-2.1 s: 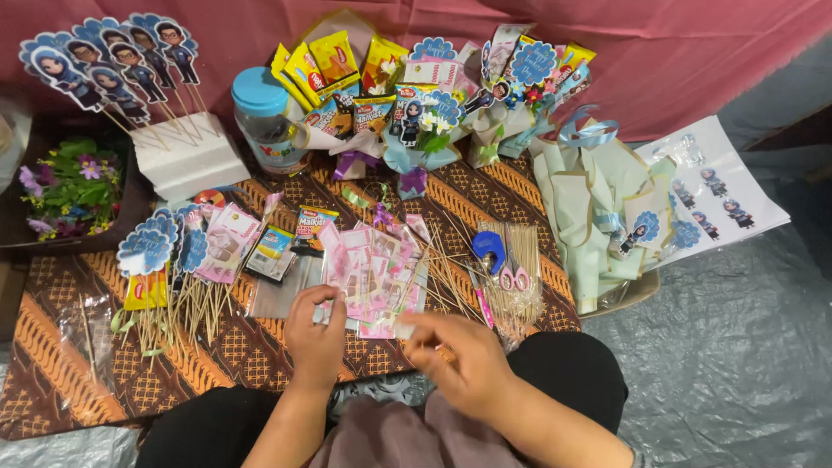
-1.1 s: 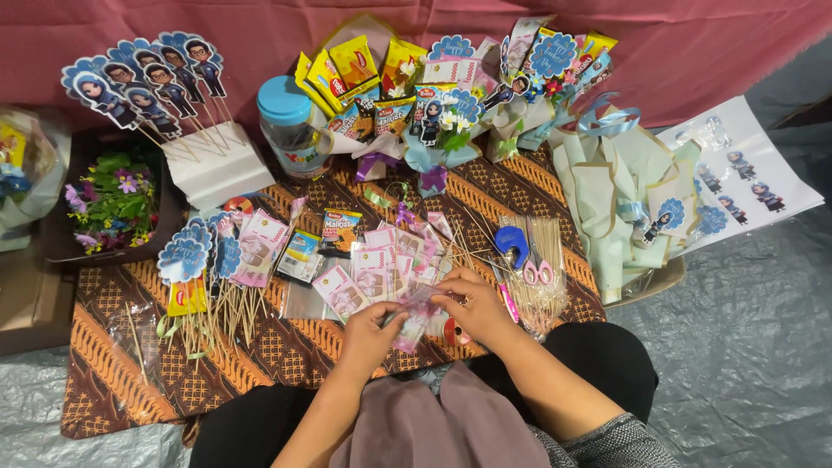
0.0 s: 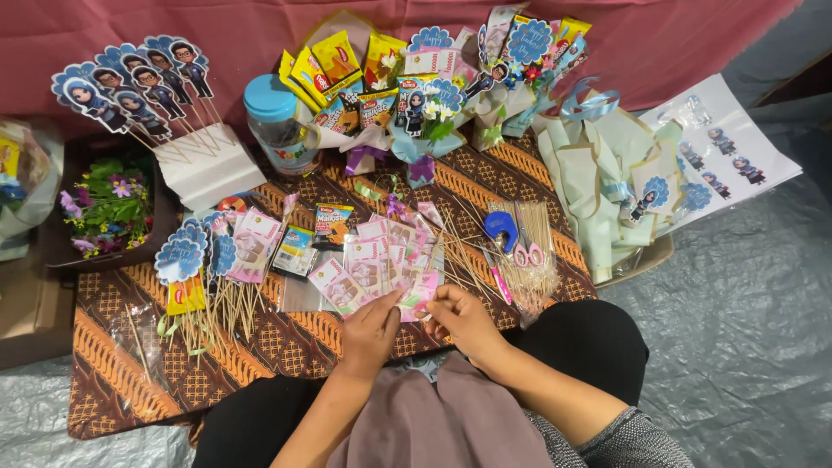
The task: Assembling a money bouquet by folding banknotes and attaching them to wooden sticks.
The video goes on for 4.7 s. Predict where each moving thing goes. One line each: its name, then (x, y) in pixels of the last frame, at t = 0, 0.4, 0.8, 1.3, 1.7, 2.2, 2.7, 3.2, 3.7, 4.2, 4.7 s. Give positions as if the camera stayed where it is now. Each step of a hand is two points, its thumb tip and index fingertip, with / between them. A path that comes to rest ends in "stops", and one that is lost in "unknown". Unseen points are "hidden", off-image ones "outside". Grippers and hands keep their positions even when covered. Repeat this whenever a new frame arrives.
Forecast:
pink banknote: (419, 296) (422, 332) (421, 332) (429, 340) (431, 336) (433, 335) (435, 332) (433, 309) (429, 315) (433, 319) (433, 326)
left hand: (396, 306)/(406, 291) (408, 318)/(415, 311) (407, 311)/(412, 304) (414, 321)/(418, 317) (413, 320)/(419, 316) (415, 322)/(419, 315) (421, 330)/(425, 323) (422, 319)/(427, 316) (428, 325)/(426, 308) (432, 333)/(429, 315) (435, 337)/(435, 323)
right hand: (426, 307)/(429, 304) (430, 312)/(433, 311) (460, 301)/(444, 296) (440, 321)/(433, 318) (444, 317)/(435, 318) (448, 314)/(436, 314) (448, 317)/(440, 310) (439, 313)/(443, 313) (439, 312)/(439, 307) (439, 319)/(441, 312) (438, 320)/(444, 320)

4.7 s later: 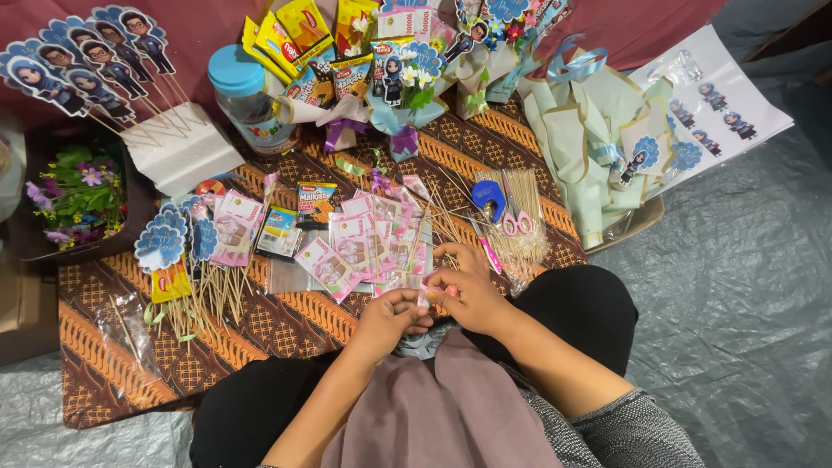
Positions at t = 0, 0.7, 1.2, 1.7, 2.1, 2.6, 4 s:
pink banknote: (422, 298) (421, 299) (419, 311) (417, 318) (274, 262) (240, 261) (229, 256)
blue tape dispenser: (487, 198) (487, 198) (487, 198) (487, 198) (487, 198) (487, 198) (447, 175)
left hand: (425, 309)/(425, 296) (422, 318)/(424, 293) (422, 317)/(416, 306) (416, 319)/(413, 313) (280, 279)/(281, 277) (244, 260)/(241, 261) (245, 254)/(238, 256)
right hand: (426, 292)/(432, 292) (429, 292)/(431, 294) (419, 306)/(429, 304) (416, 308)/(419, 310) (430, 277)/(423, 279) (401, 278)/(393, 274) (444, 179)/(468, 162)

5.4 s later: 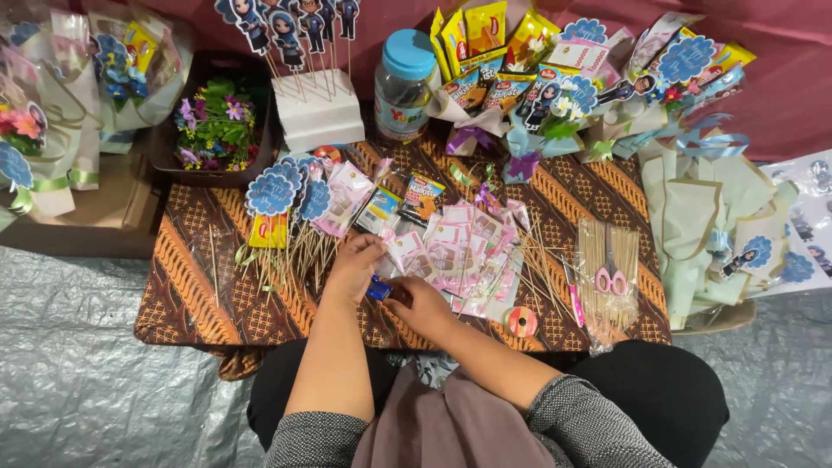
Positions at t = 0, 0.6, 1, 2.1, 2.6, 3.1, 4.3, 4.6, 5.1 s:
pink banknote: (385, 244) (396, 257) (395, 258) (440, 279) (504, 307) (514, 306) (509, 313) stops
blue tape dispenser: (378, 289) (376, 289) (377, 289) (362, 282) stops
left hand: (385, 246)/(381, 246) (392, 250)/(388, 250) (390, 251)/(385, 251) (431, 287)/(427, 281) (497, 311)/(492, 310) (512, 319)/(512, 315) (506, 322)/(506, 314) (505, 323)/(509, 314) (501, 333)/(503, 324)
right hand: (386, 300)/(389, 281) (381, 289)/(386, 286) (388, 292)/(396, 294) (496, 290)/(496, 287) (521, 310)/(518, 304) (529, 316)/(529, 306) (519, 314)/(521, 312) (518, 312)/(525, 314) (533, 322)/(525, 300)

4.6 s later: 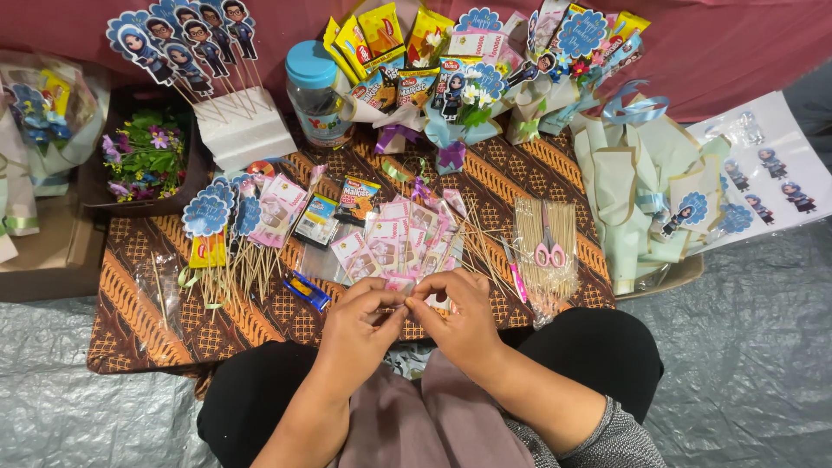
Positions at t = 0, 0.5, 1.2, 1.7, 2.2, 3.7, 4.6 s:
pink banknote: (404, 300) (406, 301) (411, 297) (408, 296) (409, 304) (487, 240) (493, 240)
pink banknote: (356, 259) (356, 259) (356, 259) (356, 259) (356, 259) (356, 259) (381, 271)
left hand: (404, 310)/(408, 301) (404, 320)/(406, 311) (409, 322)/(405, 290) (403, 321)/(399, 288) (400, 318)/(414, 304) (393, 310)/(387, 294) (352, 291)/(358, 288)
right hand: (410, 298)/(417, 300) (414, 306)/(411, 286) (423, 295)/(423, 289) (421, 292)/(419, 282) (418, 292)/(424, 298) (483, 257)/(499, 246) (406, 268)/(402, 268)

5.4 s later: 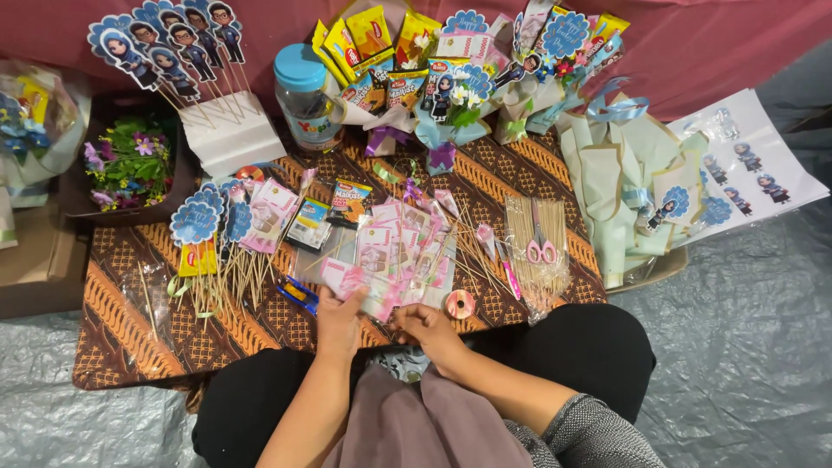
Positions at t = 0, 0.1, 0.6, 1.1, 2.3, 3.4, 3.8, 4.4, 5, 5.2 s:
pink banknote: (359, 287) (345, 287) (398, 301) (402, 317) (406, 323) (409, 325) (399, 296) (406, 328) (409, 331) (410, 335)
left hand: (371, 288)/(347, 273) (362, 294)/(345, 287) (377, 295)/(384, 282) (392, 310)/(397, 298) (391, 309)/(396, 308) (395, 309)/(391, 291) (378, 300)/(390, 291) (394, 315)/(398, 308) stops
right hand: (400, 319)/(396, 318) (411, 310)/(405, 313) (388, 322)/(393, 316) (413, 304)/(418, 296) (416, 309)/(410, 299) (405, 313)/(404, 306) (417, 296)/(411, 310) (411, 309)/(422, 317) (415, 318)/(415, 310) (426, 318)/(414, 313)

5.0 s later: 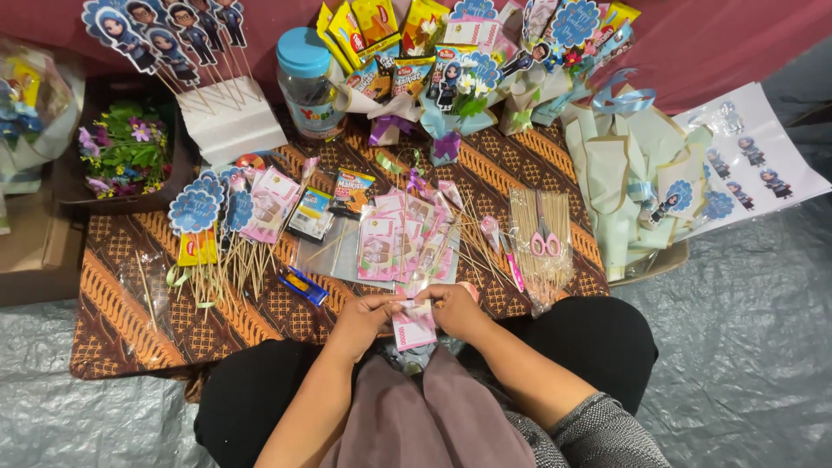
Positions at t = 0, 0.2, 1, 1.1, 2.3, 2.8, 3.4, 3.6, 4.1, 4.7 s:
pink banknote: (413, 322) (414, 326) (418, 321) (425, 328) (420, 300) (420, 298) (420, 304) stops
left hand: (401, 305)/(404, 299) (397, 304)/(401, 304) (397, 304)/(402, 297) (406, 325)/(411, 308) (413, 311)/(420, 307) (416, 318)/(426, 310) (420, 322)/(422, 311) stops
right hand: (417, 309)/(416, 300) (428, 309)/(416, 304) (426, 305)/(419, 303) (428, 310)/(421, 310) (423, 310)/(429, 289) (423, 307)/(425, 304) (425, 309)/(432, 304) (425, 303)/(425, 301) (426, 301)/(429, 304) (426, 294)/(431, 300)

